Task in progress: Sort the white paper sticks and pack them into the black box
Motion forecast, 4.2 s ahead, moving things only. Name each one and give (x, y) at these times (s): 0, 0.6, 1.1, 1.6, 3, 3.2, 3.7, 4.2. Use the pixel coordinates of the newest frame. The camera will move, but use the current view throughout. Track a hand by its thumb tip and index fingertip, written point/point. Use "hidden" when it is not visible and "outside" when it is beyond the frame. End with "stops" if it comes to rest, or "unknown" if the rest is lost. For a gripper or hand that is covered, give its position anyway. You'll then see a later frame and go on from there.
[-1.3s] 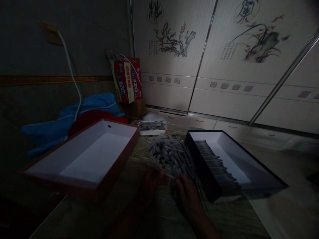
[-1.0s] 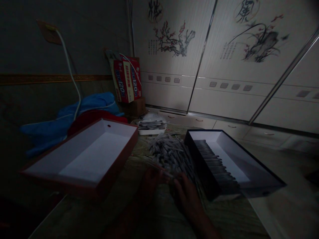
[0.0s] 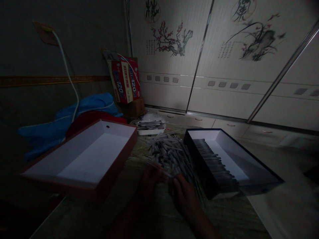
bundle of grey paper sticks: (171, 182) (170, 186) (173, 179) (167, 170) (176, 177) (174, 177) (174, 179) (176, 183)
left hand: (161, 169)/(163, 171) (160, 168)/(162, 170) (146, 163)/(149, 170) unknown
right hand: (175, 181)/(172, 186) (177, 178)/(173, 193) (175, 185)/(173, 184) (171, 173)/(166, 172) (183, 179)/(180, 176) (182, 180)/(178, 177) (181, 183)/(176, 181) (181, 182)/(180, 192)

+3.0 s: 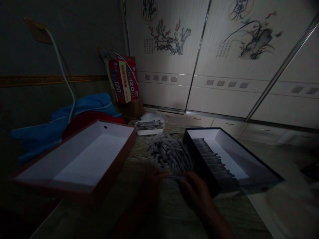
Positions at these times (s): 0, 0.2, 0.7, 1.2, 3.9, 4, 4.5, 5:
bundle of grey paper sticks: (175, 178) (174, 177) (174, 180) (176, 184) (168, 181) stops
left hand: (164, 180)/(169, 176) (164, 180)/(168, 176) (166, 181)/(168, 182) (168, 183)/(169, 184) (162, 170)/(166, 171) (162, 170)/(165, 171) (162, 170)/(168, 176) (163, 169)/(167, 169)
right hand: (183, 180)/(180, 177) (182, 181)/(178, 178) (181, 184)/(176, 182) (181, 183)/(180, 193) (172, 188)/(167, 181) (171, 188)/(168, 185) (170, 187)/(163, 182) (173, 181)/(170, 200)

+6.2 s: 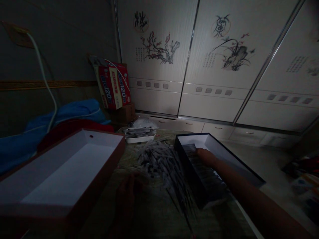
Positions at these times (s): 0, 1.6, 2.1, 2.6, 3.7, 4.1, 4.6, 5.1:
clear plastic sleeves: (130, 173) (145, 181) (140, 179) (139, 178) (133, 172) (134, 172) (141, 181) (139, 176)
bundle of grey paper sticks: hidden hidden (172, 166) (172, 178) (158, 190) (153, 197) (159, 195) (163, 189)
left hand: (134, 174)/(139, 176) (155, 191)/(157, 187) (149, 183)/(149, 179) (148, 181)/(147, 176) (137, 175)/(137, 173) (137, 175)/(138, 173) (154, 190)/(155, 188) (141, 181)/(140, 178)
right hand: (197, 156)/(194, 156) (167, 190)/(165, 188) (171, 168)/(171, 168) (175, 175)/(174, 174) (159, 199)/(157, 203) (157, 204)/(153, 211) (164, 197)/(161, 195) (168, 190)/(166, 189)

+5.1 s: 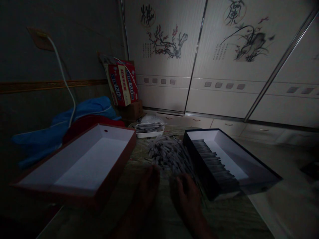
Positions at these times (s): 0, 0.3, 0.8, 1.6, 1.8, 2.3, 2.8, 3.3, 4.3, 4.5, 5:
bundle of grey paper sticks: (174, 179) (170, 174) (167, 162) (172, 178) stops
left hand: (152, 171)/(152, 168) (152, 169)/(152, 168) (152, 167)/(152, 168) (160, 171)/(161, 171) (161, 171)/(161, 171) (163, 172)/(162, 172) (163, 172)/(162, 172) (164, 171)/(163, 172) (163, 172)/(164, 173) (164, 173)/(164, 173) (161, 171)/(161, 171)
right hand: (179, 180)/(177, 179) (175, 172)/(171, 171) (170, 163)/(167, 162) (176, 181)/(175, 178) (178, 180)/(176, 178) (175, 182)/(175, 179) (176, 181)/(175, 179) (176, 181)/(174, 179) (176, 181)/(174, 181) (177, 181)/(174, 186) (178, 180)/(177, 178)

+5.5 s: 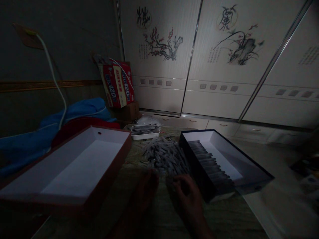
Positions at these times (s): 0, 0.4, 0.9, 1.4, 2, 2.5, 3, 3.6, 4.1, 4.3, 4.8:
bundle of grey paper sticks: (171, 181) (169, 181) (170, 182) (169, 183) (169, 183) (169, 183) stops
left hand: (152, 175)/(151, 172) (158, 175)/(158, 175) (159, 175)/(159, 175) (161, 176)/(161, 177) (161, 175)/(161, 177) (161, 176)/(161, 178) stops
right hand: (175, 183)/(174, 181) (175, 185)/(171, 180) (173, 186)/(172, 184) (173, 185)/(173, 184) (173, 186)/(172, 184) (174, 187)/(172, 192) unknown

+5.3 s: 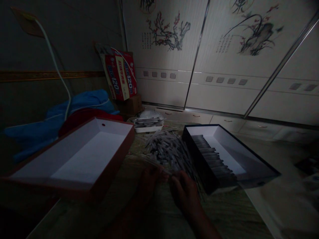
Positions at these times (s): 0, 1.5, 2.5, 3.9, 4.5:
left hand: (162, 167)/(163, 170) (163, 168)/(163, 169) (164, 168)/(164, 171) (163, 167)/(163, 170) (166, 172)/(166, 176)
right hand: (174, 178)/(172, 183) (173, 179)/(171, 182) (174, 177)/(174, 191) (172, 182)/(169, 186) (174, 178)/(169, 183)

